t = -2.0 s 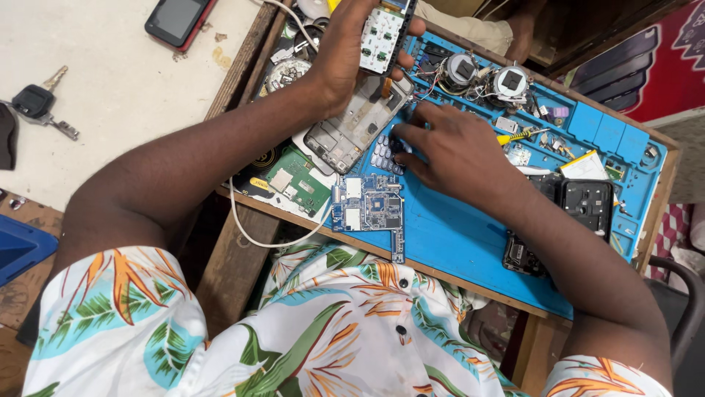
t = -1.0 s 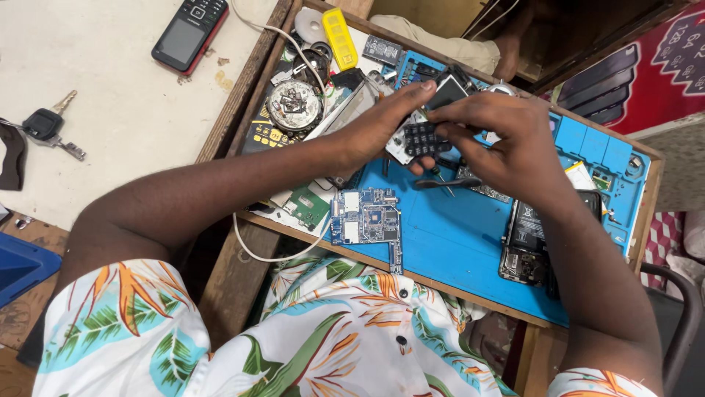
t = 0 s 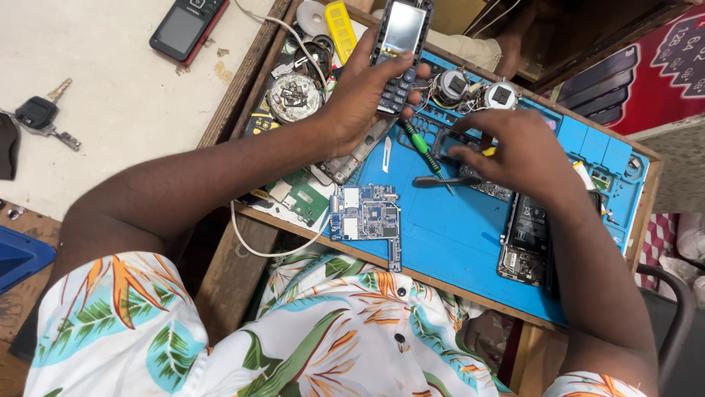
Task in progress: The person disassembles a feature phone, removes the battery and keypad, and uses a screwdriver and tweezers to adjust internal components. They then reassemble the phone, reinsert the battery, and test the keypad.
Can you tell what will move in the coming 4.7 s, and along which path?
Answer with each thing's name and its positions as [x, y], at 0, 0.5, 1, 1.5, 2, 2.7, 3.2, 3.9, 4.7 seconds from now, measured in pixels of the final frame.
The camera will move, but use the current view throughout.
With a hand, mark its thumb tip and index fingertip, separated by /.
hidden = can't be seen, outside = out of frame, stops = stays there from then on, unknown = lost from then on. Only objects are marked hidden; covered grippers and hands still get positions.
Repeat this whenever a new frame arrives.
feature phone body with screen: [400, 53] [402, 58] [403, 61] [414, 57] [417, 57] [431, 89] [428, 82] [427, 74] [434, 86]
dark rubber keypad: [394, 88] [392, 87] [393, 92] [408, 87] [410, 82] [418, 118] [418, 109] [421, 104] [422, 114]
dark blue phone front cover: [454, 149] [452, 146] [451, 138] [472, 114] [494, 102] [448, 161] [434, 158] [425, 164] [452, 139]
left hand: [408, 55]/[407, 37] [393, 36]/[409, 44] [388, 37]/[419, 56] [410, 112]/[408, 25] [414, 110]/[408, 20] [410, 61]/[449, 85] [407, 65]/[444, 70] [411, 66]/[442, 55] [409, 64]/[458, 95]
right hand: [450, 155]/[455, 133] [447, 167]/[439, 115] [438, 167]/[447, 121] [455, 126]/[469, 79] [473, 119]/[485, 82] [455, 172]/[444, 152] [438, 177]/[412, 135] [435, 190]/[408, 129] [434, 152]/[447, 109]

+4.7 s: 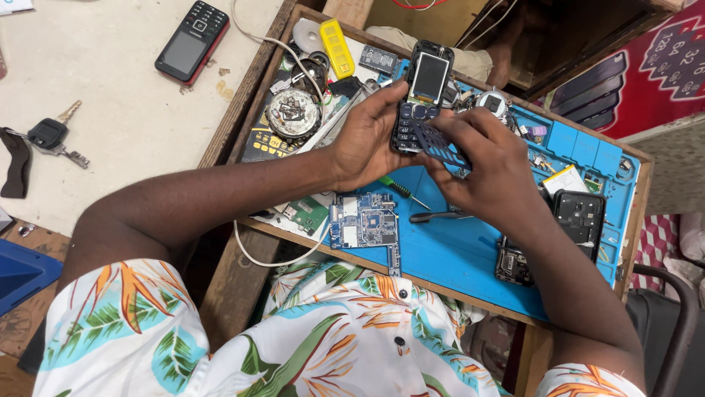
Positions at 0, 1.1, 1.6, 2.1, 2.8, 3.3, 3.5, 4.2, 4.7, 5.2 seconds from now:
feature phone body with screen: [423, 99] [419, 113] [425, 130] [441, 171] [442, 172] [443, 168] [447, 159] [449, 140] [444, 135] [441, 140]
dark rubber keypad: [413, 126] [412, 139] [411, 152] [417, 179] [420, 185] [421, 184] [428, 178] [432, 167] stops
dark blue phone front cover: [443, 149] [510, 102] [471, 149] [444, 170] [442, 172] [443, 168] [447, 159] [449, 140] [444, 135] [441, 140]
left hand: [398, 80]/[446, 107] [400, 92]/[442, 112] [414, 100]/[451, 127] [437, 124]/[455, 169] [428, 126]/[459, 170] [430, 130]/[461, 163] [437, 162]/[461, 134] [440, 154]/[448, 109] [435, 178]/[438, 100] [432, 200]/[446, 98]
right hand: [426, 161]/[436, 120] [560, 63]/[481, 54] [481, 158]/[471, 113] [478, 154]/[464, 146] [459, 169]/[436, 153] [459, 168]/[435, 152] [453, 146]/[454, 130] [469, 116]/[484, 90] [462, 113]/[478, 102] [464, 113]/[480, 97]

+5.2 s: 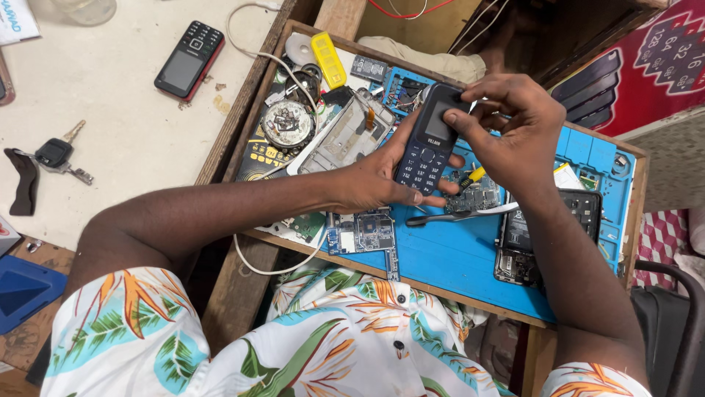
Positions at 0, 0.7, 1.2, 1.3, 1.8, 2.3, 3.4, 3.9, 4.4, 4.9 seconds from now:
feature phone body with screen: [433, 141] [448, 124] [468, 109] [467, 110] [458, 112] [461, 117] [451, 151] [424, 166] [418, 166] [417, 155]
dark rubber keypad: [422, 168] [433, 148] [445, 133] [445, 136] [439, 141] [444, 145] hidden [413, 186] [411, 190] [413, 183]
dark blue phone front cover: [433, 141] [448, 124] [468, 109] [467, 110] [458, 112] [461, 117] [448, 156] [423, 168] [418, 169] [417, 156]
left hand: [426, 200]/[436, 101] [432, 171]/[449, 127] [433, 154]/[445, 144] [432, 157]/[443, 147] [426, 131]/[441, 136] [431, 139]/[444, 143] [428, 160]/[441, 131] [429, 143]/[440, 122] [425, 127]/[432, 117] [418, 112]/[426, 104]
right hand: [454, 114]/[468, 98] [483, 96]/[492, 71] [511, 85]/[512, 73] [512, 88]/[512, 71] [496, 90]/[498, 73] [501, 90]/[497, 80] [463, 166]/[471, 134] [448, 159]/[451, 132] [450, 129]/[445, 116] [448, 118]/[440, 108]

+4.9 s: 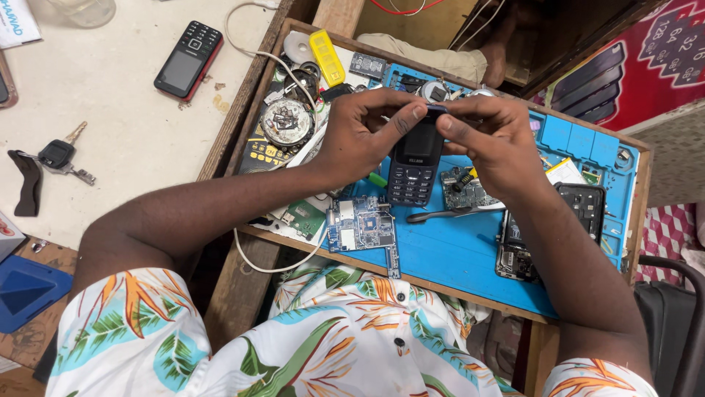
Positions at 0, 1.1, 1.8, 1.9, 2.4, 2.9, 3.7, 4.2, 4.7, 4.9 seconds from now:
feature phone body with screen: [416, 157] [440, 99] [437, 82] [443, 82] [451, 85] [446, 93] [439, 109] [451, 118] [437, 129] [446, 122]
dark rubber keypad: [412, 184] [437, 134] [435, 118] [439, 119] [442, 122] [440, 128] [431, 137] [433, 141] stops
dark blue phone front cover: [416, 158] [440, 100] [437, 83] [443, 84] [450, 89] [445, 97] [438, 113] [450, 124] [435, 134] [446, 124]
left hand: [416, 114]/[424, 106] [420, 117]/[429, 105] [413, 105]/[425, 89] [420, 115]/[429, 99] [422, 140]/[424, 121] [426, 144]/[429, 107] [418, 114]/[424, 98] [421, 134]/[431, 107] [427, 128]/[437, 103] [430, 125]/[439, 96]
right hand: [446, 120]/[438, 110] [464, 108]/[454, 107] [456, 131]/[448, 105] [459, 130]/[450, 105] [472, 120]/[463, 94] [467, 119]/[466, 100] [458, 124]/[456, 102] [472, 127]/[477, 101] [456, 131]/[462, 104] [483, 104]/[481, 81]

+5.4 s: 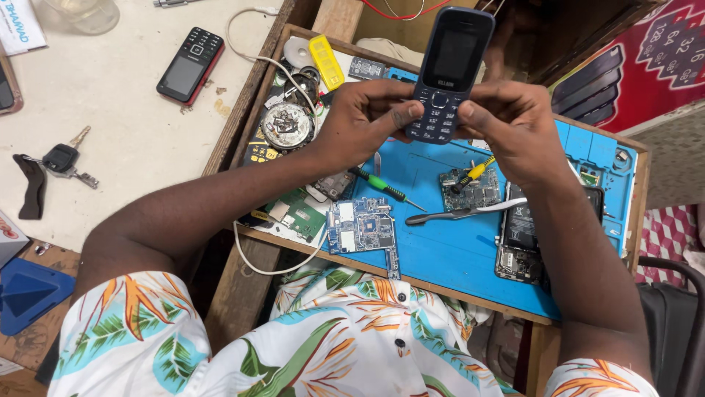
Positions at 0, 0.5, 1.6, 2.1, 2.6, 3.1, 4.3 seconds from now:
feature phone body with screen: [447, 77] [447, 67] [435, 114] [449, 91] [446, 78] [444, 80] [428, 100]
dark rubber keypad: [435, 117] [440, 109] [429, 146] [442, 122] [433, 111] [435, 113] [435, 130]
dark blue phone front cover: [446, 81] [447, 70] [435, 114] [449, 91] [446, 78] [444, 80] [428, 100]
left hand: [416, 110]/[426, 95] [419, 120]/[428, 98] [419, 115]/[424, 109] [421, 144]/[435, 118] [414, 140]/[422, 106] [418, 145]/[426, 105] [419, 113]/[415, 117]
right hand: [465, 106]/[455, 99] [460, 125]/[450, 102] [461, 120]/[448, 116] [476, 94]/[460, 91] [440, 145]/[441, 112] [435, 147]/[438, 110] [418, 161]/[419, 150]

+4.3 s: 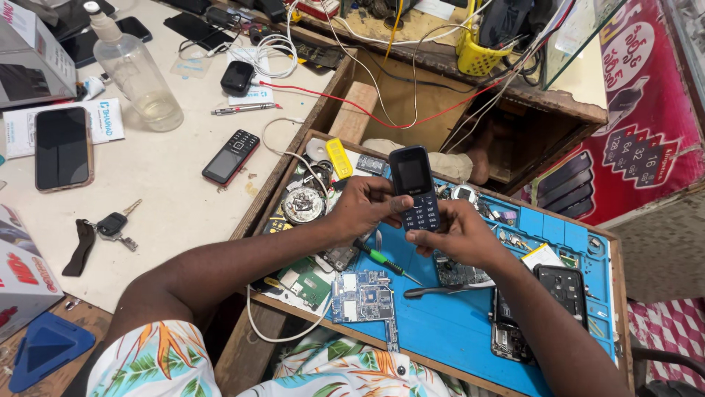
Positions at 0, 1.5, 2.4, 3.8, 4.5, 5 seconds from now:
feature phone body with screen: [415, 191] [418, 205] [411, 227] [415, 235] stops
dark rubber keypad: [422, 213] [415, 227] [405, 245] [413, 258] [416, 251] hidden
dark blue phone front cover: [415, 191] [418, 205] [411, 227] [415, 235] [414, 229] [413, 230]
left hand: [408, 200]/[406, 203] [407, 207]/[411, 212] [408, 202]/[411, 206] [408, 203]/[414, 206] [403, 195]/[413, 191] [402, 195]/[410, 189]
right hand: [410, 237]/[411, 229] [439, 198]/[428, 194] [436, 205]/[427, 194] [432, 204]/[426, 197] [434, 195]/[424, 190] [427, 206]/[421, 189]

